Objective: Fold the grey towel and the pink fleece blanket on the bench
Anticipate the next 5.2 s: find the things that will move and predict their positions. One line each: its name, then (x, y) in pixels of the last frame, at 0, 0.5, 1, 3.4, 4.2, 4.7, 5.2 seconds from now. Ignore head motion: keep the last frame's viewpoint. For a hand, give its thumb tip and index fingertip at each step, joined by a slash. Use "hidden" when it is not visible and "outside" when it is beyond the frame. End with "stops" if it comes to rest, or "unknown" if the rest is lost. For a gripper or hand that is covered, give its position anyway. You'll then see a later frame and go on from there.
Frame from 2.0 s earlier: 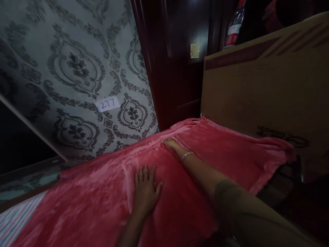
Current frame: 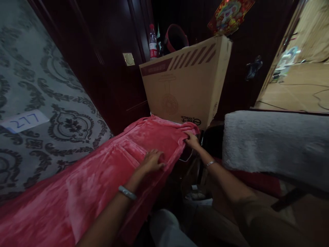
folded pink fleece blanket: (107, 189) (107, 189) (107, 189) (114, 192) (107, 196) (101, 198) (115, 185)
left hand: (163, 163)/(163, 155) (163, 169)/(162, 170) (160, 166)/(161, 164) (75, 190)/(80, 190) (71, 240)/(84, 236) (81, 228)/(62, 207) outside
right hand: (186, 140)/(183, 132) (186, 137)/(184, 134) (180, 136)/(181, 139) outside outside/(81, 238) (125, 212)/(109, 200) unknown

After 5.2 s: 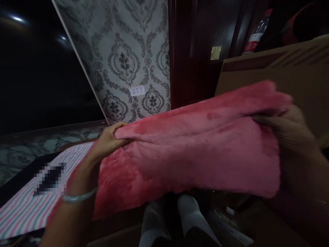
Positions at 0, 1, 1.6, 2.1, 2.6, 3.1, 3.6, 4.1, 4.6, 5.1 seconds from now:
folded pink fleece blanket: (198, 141) (155, 158) (161, 157) (159, 158) (158, 157) (154, 158) (156, 158) stops
left hand: (135, 141)/(131, 130) (117, 181)/(115, 176) (120, 180)/(117, 177) (120, 183)/(122, 179) (121, 179)/(122, 177) (120, 187)/(116, 187) (128, 187)/(122, 190) (126, 188)/(120, 190) (118, 170)/(122, 184) (122, 179)/(117, 192)

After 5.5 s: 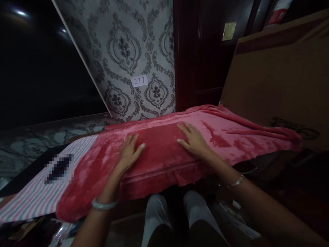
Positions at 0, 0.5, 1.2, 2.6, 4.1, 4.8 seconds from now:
right hand: (178, 139)/(178, 125) (172, 149)/(177, 135) (182, 143)/(179, 136) (167, 159)/(165, 149) (181, 168)/(176, 156) (182, 138)/(179, 133)

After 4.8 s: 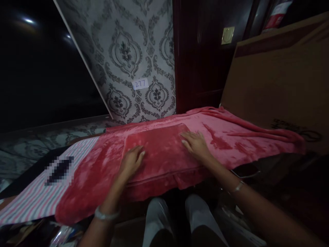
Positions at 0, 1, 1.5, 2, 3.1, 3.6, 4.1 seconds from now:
left hand: (142, 152)/(143, 147) (152, 139)/(148, 134) (140, 138)/(135, 138) (135, 138)/(133, 143) (130, 139)/(130, 141) (130, 138)/(131, 140) unknown
right hand: (183, 140)/(180, 135) (168, 136)/(169, 131) (168, 136)/(169, 131) (170, 137)/(170, 132) (183, 130)/(185, 129) (183, 128)/(186, 132) (181, 124)/(178, 128)

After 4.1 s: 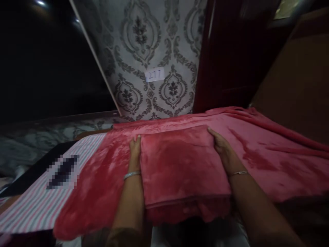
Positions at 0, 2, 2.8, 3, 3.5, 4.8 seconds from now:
right hand: (206, 128)/(200, 132) (202, 129)/(206, 121) (197, 165)/(195, 150) (212, 169)/(208, 156) (198, 187)/(192, 168) (198, 192)/(190, 175)

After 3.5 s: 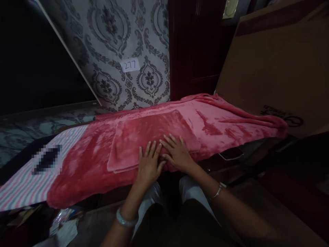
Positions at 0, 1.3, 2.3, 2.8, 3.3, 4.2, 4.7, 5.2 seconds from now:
left hand: (159, 160)/(158, 145) (160, 164)/(161, 150) (151, 141)/(146, 132) (151, 141)/(146, 133) (141, 138)/(136, 129) (134, 151)/(131, 143) (149, 163)/(152, 151) (146, 161)/(152, 154)
right hand: (165, 153)/(161, 141) (166, 158)/(160, 147) (157, 139)/(157, 130) (157, 138)/(158, 131) (163, 133)/(162, 123) (175, 141)/(174, 133) (166, 159)/(159, 146) (167, 156)/(160, 149)

